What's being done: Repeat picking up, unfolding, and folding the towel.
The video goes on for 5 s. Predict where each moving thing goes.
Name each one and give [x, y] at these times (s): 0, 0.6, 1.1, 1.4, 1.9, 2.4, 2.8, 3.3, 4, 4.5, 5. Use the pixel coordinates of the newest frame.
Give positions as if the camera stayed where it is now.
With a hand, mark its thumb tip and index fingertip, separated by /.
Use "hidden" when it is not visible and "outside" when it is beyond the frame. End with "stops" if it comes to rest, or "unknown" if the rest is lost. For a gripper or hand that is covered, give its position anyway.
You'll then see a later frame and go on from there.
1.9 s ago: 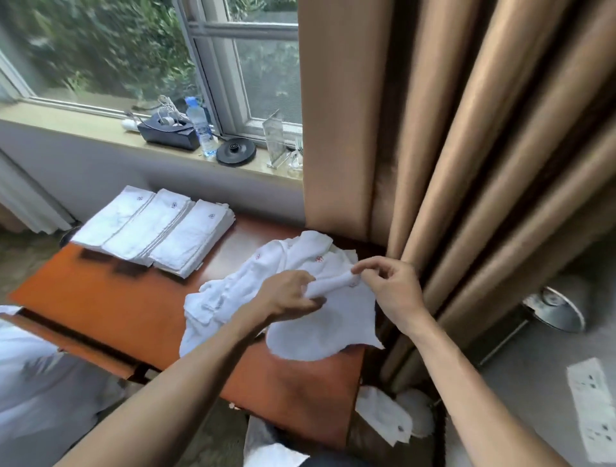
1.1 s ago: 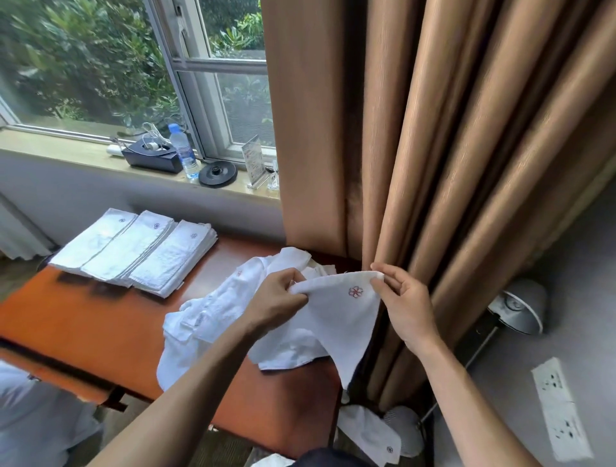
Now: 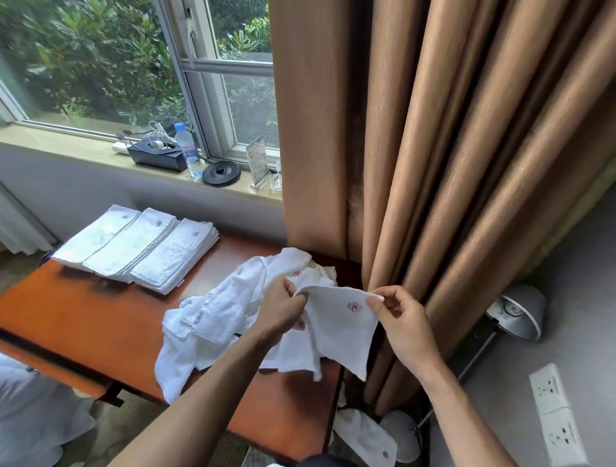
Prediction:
white towel with red flower: [337, 323] [314, 337] [318, 338] [330, 343] [339, 329] [341, 346] [337, 342] [321, 326] [132, 323] [20, 303] outside
left hand: [300, 297]/[295, 294] [305, 295]/[294, 286] [301, 297]/[290, 287] [326, 311]/[316, 302] [352, 316]/[343, 310] [349, 315]/[346, 315] [326, 292]/[338, 289] [286, 287]/[293, 291] [90, 304]/[101, 302] outside outside
right hand: [368, 297]/[370, 298] [332, 323]/[328, 318] [344, 320]/[336, 320] [345, 312]/[338, 300] [348, 309]/[348, 297] [351, 314]/[348, 305] [364, 312]/[371, 306] [343, 300]/[351, 289] [170, 289]/[160, 280] [56, 275]/[61, 278] [31, 250]/[33, 253]

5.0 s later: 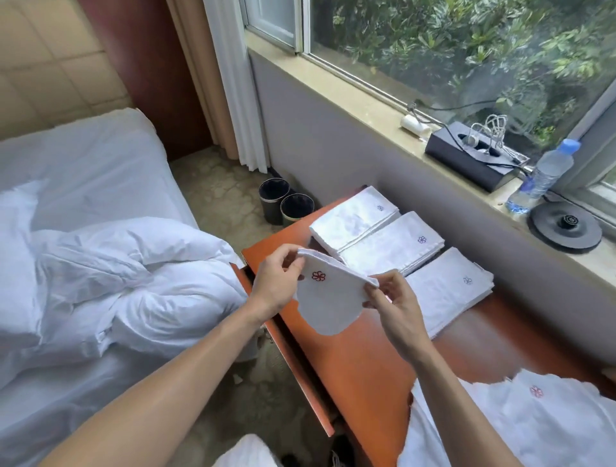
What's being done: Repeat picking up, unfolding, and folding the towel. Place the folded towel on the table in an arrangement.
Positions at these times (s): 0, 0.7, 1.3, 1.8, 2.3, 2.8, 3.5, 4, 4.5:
white towel with red flower: [332, 293] [279, 224] [320, 205] [342, 219] [348, 226] [346, 217] [346, 219] [348, 214] [348, 214]
left hand: [301, 258]/[312, 253] [255, 187]/[257, 183] [309, 158]/[314, 157] [354, 170]/[358, 171] [343, 203]/[346, 198] [315, 217]/[312, 215] [315, 216]/[311, 216] [307, 217]/[314, 212] [301, 237]/[315, 235]
right hand: [369, 285]/[370, 292] [296, 205]/[294, 209] [344, 180]/[345, 179] [382, 187]/[381, 187] [361, 220]/[369, 212] [321, 231]/[342, 224] [329, 244]/[343, 226] [317, 240]/[336, 234] [310, 257]/[324, 245]

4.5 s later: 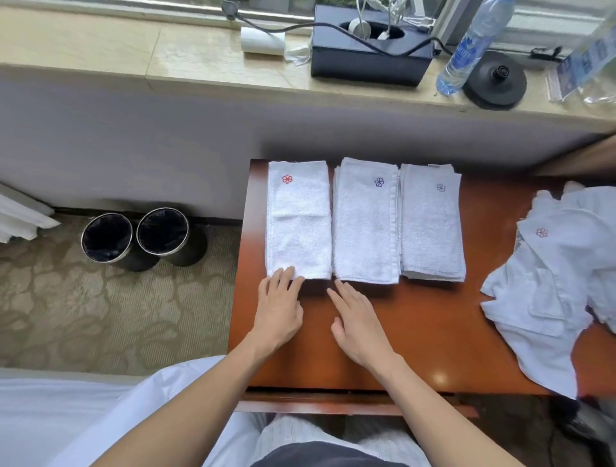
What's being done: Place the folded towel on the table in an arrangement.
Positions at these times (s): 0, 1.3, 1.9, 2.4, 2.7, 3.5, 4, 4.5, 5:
white towel with red flower: [597, 246] [597, 246] [597, 246] [597, 246] [597, 246] outside outside outside outside
left hand: [295, 301]/[301, 280] outside outside outside outside outside outside outside outside
right hand: [338, 316]/[331, 286] outside outside outside outside outside outside outside outside

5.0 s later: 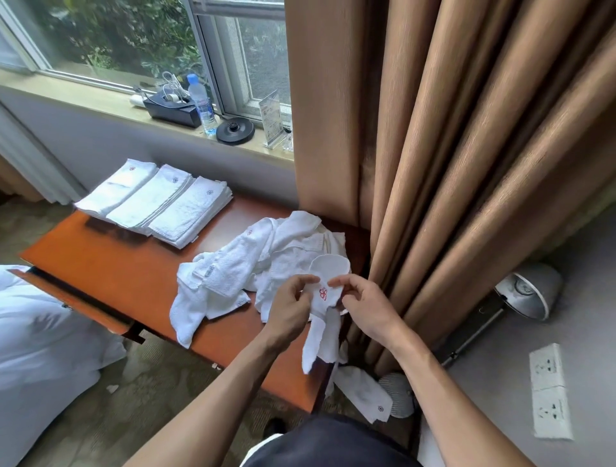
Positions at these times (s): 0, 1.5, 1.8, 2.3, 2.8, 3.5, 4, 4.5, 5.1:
white towel with red flower: [325, 306] [323, 326] [310, 324] [318, 304] [324, 320] [323, 323] [274, 334] [216, 320] [151, 291]
left hand: [307, 292]/[319, 281] [305, 303]/[307, 299] [282, 287]/[294, 285] [265, 275]/[282, 272] [314, 286]/[318, 271] [311, 283]/[322, 282] [254, 294]/[249, 306] [167, 283]/[174, 279] [74, 254]/[81, 249]
right hand: [346, 299]/[328, 287] [303, 300]/[314, 302] [322, 302]/[337, 308] [331, 288]/[337, 278] [325, 267]/[332, 268] [333, 291]/[336, 287] [279, 310]/[283, 305] [218, 287]/[226, 291] [128, 258]/[127, 255]

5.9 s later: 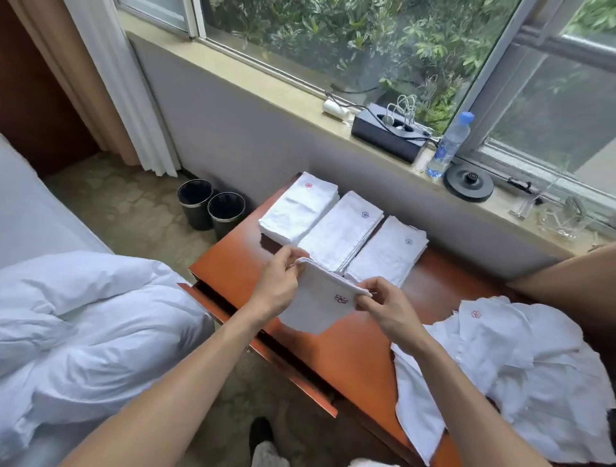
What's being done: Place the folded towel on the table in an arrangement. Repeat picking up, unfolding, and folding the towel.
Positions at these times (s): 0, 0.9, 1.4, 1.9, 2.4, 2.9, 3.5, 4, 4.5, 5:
white towel with red flower: [320, 297] [331, 227] [334, 237] [337, 238] [341, 232] [341, 231] [332, 224] stops
left hand: [298, 262]/[306, 258] [335, 172]/[337, 172] [346, 184]/[346, 185] [349, 186]/[350, 188] [336, 211]/[345, 194] [313, 231]/[321, 224] [312, 281]/[325, 272] [399, 402]/[416, 389] [503, 439]/[518, 429] [543, 422]/[556, 407]
right hand: [356, 295]/[356, 292] [369, 199]/[372, 197] [376, 212]/[368, 207] [367, 217]/[372, 207] [353, 229]/[361, 220] [335, 253]/[340, 247] [335, 308]/[344, 294] [422, 448]/[435, 428] outside [578, 447]/[576, 431]

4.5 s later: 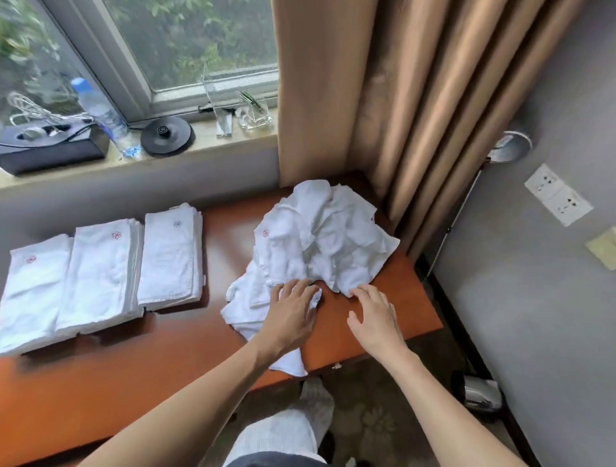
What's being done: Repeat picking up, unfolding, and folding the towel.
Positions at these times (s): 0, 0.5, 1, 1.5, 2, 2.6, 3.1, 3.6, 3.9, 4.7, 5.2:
white towel with dark flower: [351, 252] [351, 252] [351, 252] [351, 252] [353, 244] [350, 237] [385, 246] [393, 237] [411, 249] [421, 244] [420, 249]
left hand: [312, 306]/[318, 287] [341, 259]/[343, 241] [359, 246]/[351, 233] [376, 255]/[363, 242] [362, 253]/[352, 240] [361, 234]/[342, 219] [373, 229]/[367, 215] [405, 224]/[400, 212] [390, 240]/[392, 245] [407, 219]/[425, 242] [406, 217]/[423, 243]
right hand: [353, 312]/[351, 290] [365, 252]/[362, 243] [370, 226]/[365, 222] [366, 218]/[359, 213] [352, 206]/[343, 200] [364, 205]/[359, 200] [420, 189]/[405, 192] [437, 205]/[437, 198] [448, 197]/[459, 193] [450, 198]/[450, 199] [446, 198]/[454, 207]

